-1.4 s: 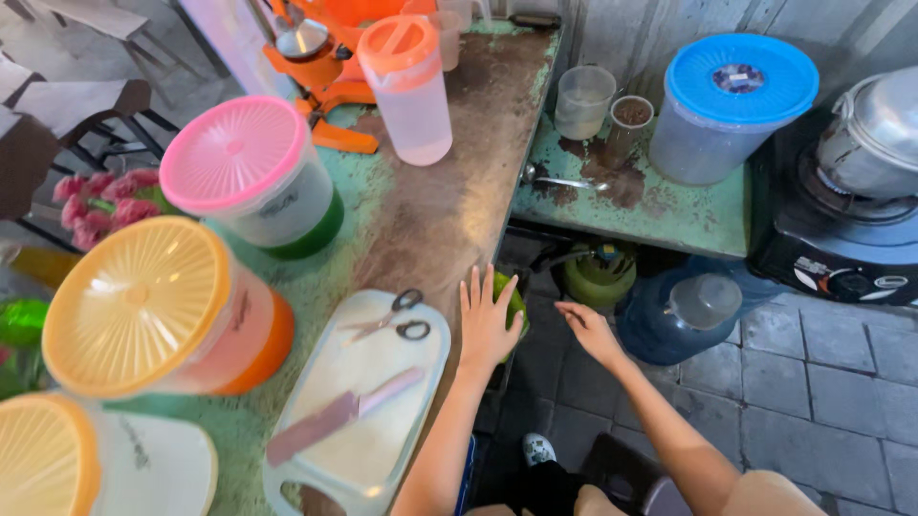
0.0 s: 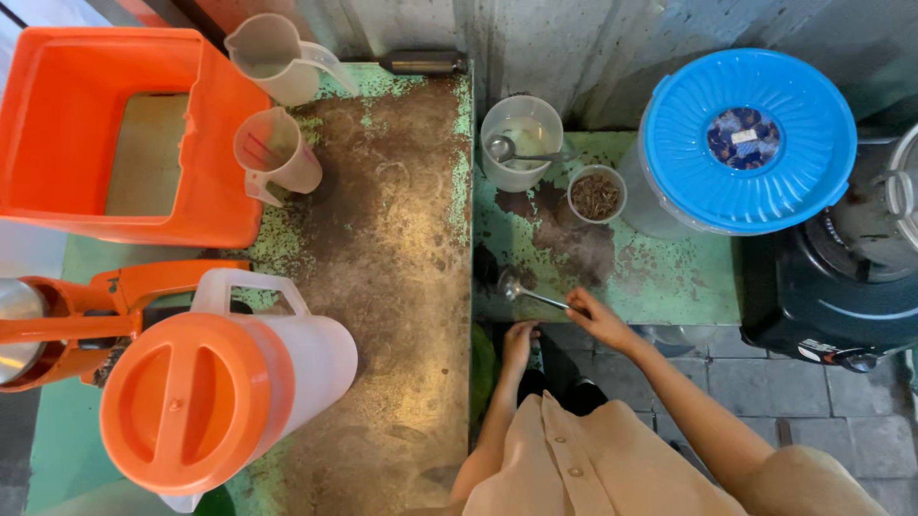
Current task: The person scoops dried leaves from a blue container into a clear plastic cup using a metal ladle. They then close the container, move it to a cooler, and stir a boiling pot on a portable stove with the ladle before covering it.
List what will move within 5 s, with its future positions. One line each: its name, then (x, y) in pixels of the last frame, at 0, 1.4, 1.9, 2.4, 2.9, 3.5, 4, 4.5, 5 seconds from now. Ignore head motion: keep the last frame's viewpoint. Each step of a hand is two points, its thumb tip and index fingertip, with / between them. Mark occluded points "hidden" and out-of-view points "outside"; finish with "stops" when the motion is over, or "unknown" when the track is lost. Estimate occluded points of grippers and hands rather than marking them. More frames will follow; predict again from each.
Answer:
small shiny metal ladle: (535, 295) outside outside outside outside outside outside outside hidden
left hand: (532, 307)/(543, 305) outside outside outside outside outside outside outside outside
right hand: (557, 308)/(559, 300) outside outside outside outside outside outside outside outside

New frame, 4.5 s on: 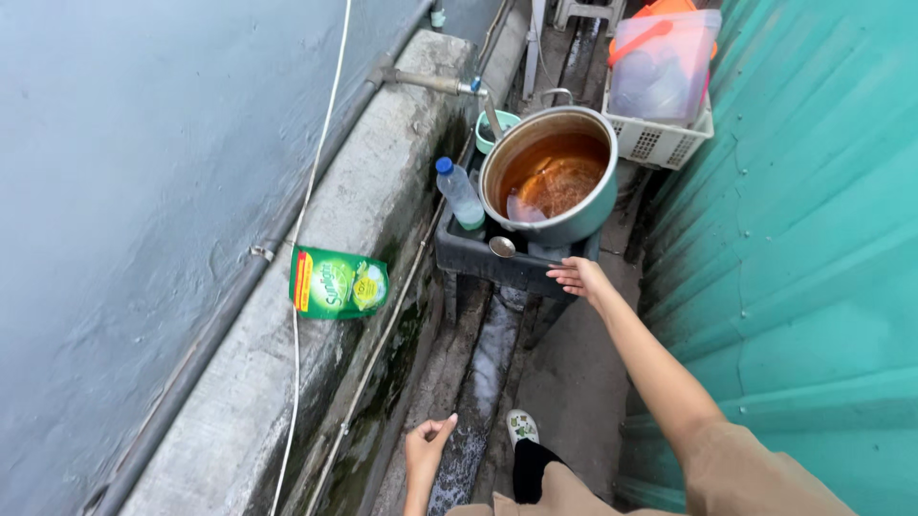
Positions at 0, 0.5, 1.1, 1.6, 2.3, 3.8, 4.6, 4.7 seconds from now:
left hand: (453, 420)/(452, 431) (467, 378)/(465, 387) outside outside outside outside outside outside
right hand: (561, 255)/(546, 263) (595, 281)/(612, 277) outside outside outside outside outside outside

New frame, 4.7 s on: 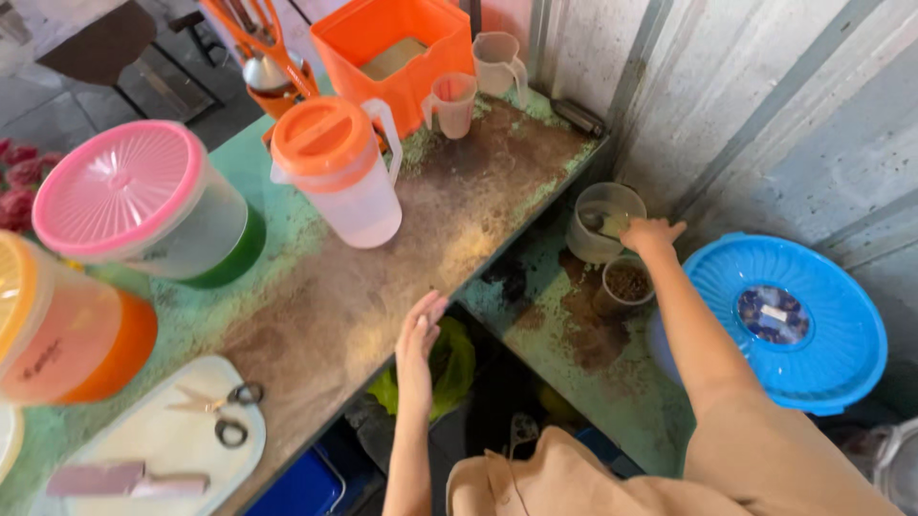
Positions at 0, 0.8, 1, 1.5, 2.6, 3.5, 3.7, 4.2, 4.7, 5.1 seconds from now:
long steel ladle: (605, 225) (615, 223) (624, 220) (629, 226) (744, 286) outside outside outside outside outside
aluminium pot lid with black knob: (904, 466) (904, 466) (904, 466) (904, 466) (904, 466) outside outside outside outside (880, 357)
left hand: (419, 318)/(434, 295) (515, 261)/(534, 252) (510, 260)/(527, 253) (544, 260)/(563, 253) (593, 292)/(614, 300) outside outside outside (870, 368)/(880, 337) (814, 358)/(832, 328)
right hand: (613, 229)/(628, 217) (636, 211)/(631, 209) (649, 202)/(646, 200) (648, 230)/(640, 220) (818, 389)/(801, 363) outside outside outside outside outside

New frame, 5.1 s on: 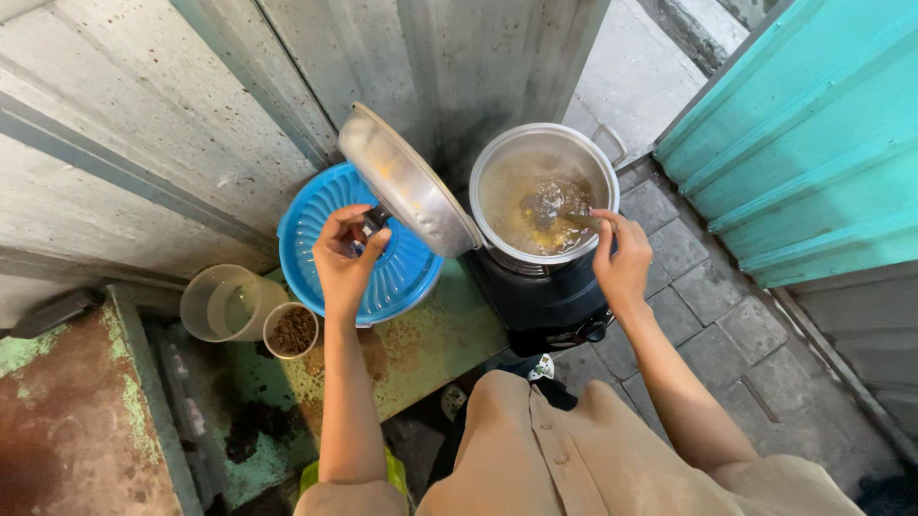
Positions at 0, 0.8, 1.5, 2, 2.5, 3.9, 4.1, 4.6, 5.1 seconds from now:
long steel ladle: (577, 218) (568, 211) (595, 218) (582, 227) (554, 210) (556, 193) (547, 193) (542, 219) (556, 212)
aluminium pot lid with black knob: (409, 182) (402, 180) (429, 205) (424, 212) (417, 212) (419, 213) (418, 214) (417, 217) (423, 212)
left hand: (390, 234)/(369, 211) (386, 232)/(368, 208) (406, 246)/(392, 220) (402, 250)/(388, 226) stops
right hand: (605, 223)/(598, 212) (651, 207)/(638, 200) (616, 218)/(607, 208) (608, 208)/(599, 208) (628, 203)/(616, 197) (572, 194)/(568, 181) (570, 201)/(566, 190) (588, 209)/(579, 201) (629, 194)/(618, 191)

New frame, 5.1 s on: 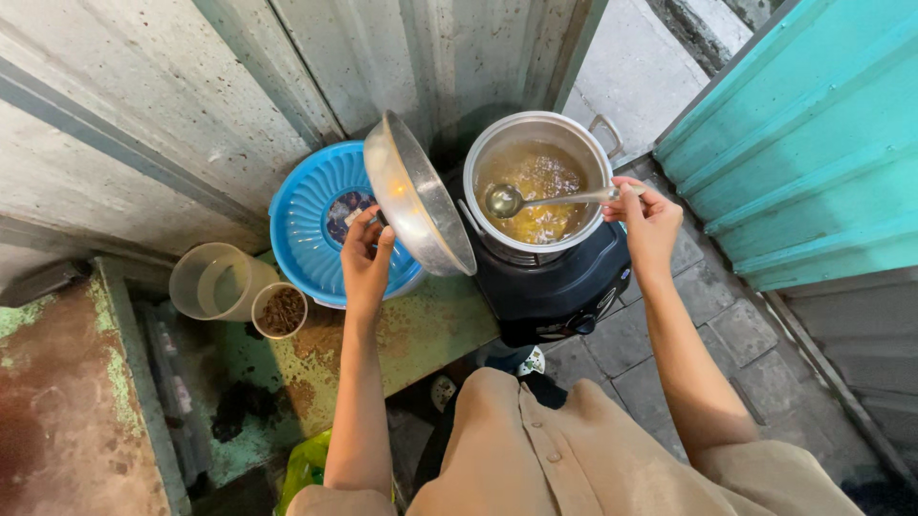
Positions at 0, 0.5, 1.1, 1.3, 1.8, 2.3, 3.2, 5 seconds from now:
long steel ladle: (552, 201) (574, 161) (572, 206) (552, 219) (580, 180) (606, 202) (779, 213) hidden
aluminium pot lid with black knob: (419, 195) (421, 196) (418, 194) (421, 192) (419, 191) (482, 165) (546, 165) (540, 167)
left hand: (392, 230)/(381, 208) (394, 231)/(384, 210) (392, 232)/(381, 210) (394, 228)/(385, 207) (391, 226)/(383, 204) (447, 199)/(436, 173) (537, 171)/(522, 147) (560, 181)/(536, 144)
right hand: (626, 185)/(615, 182) (613, 194)/(598, 183) (612, 198)/(605, 190) (605, 203)/(596, 197) (654, 195)/(647, 186) (662, 248)/(656, 238) (862, 282)/(855, 263) unknown

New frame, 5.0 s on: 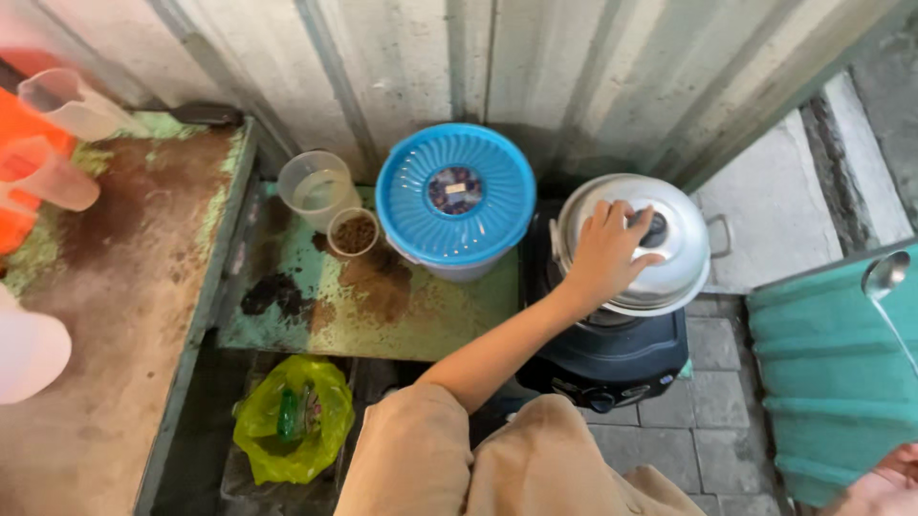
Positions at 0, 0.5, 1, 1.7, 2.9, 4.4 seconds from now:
long steel ladle: hidden (450, 189) (332, 181) (346, 185) stops
small plastic cup of dried leaves: (353, 234) (353, 234) (353, 234) (353, 234) (328, 237) (307, 236)
round blue plastic lid: (455, 192) (455, 192) (455, 192) (455, 192) (459, 196) (441, 70)
left hand: (652, 259)/(649, 216) (343, 268)/(346, 257) (267, 281)/(273, 269) (367, 252)/(378, 249) (353, 257)/(314, 214) (414, 258)/(408, 232)

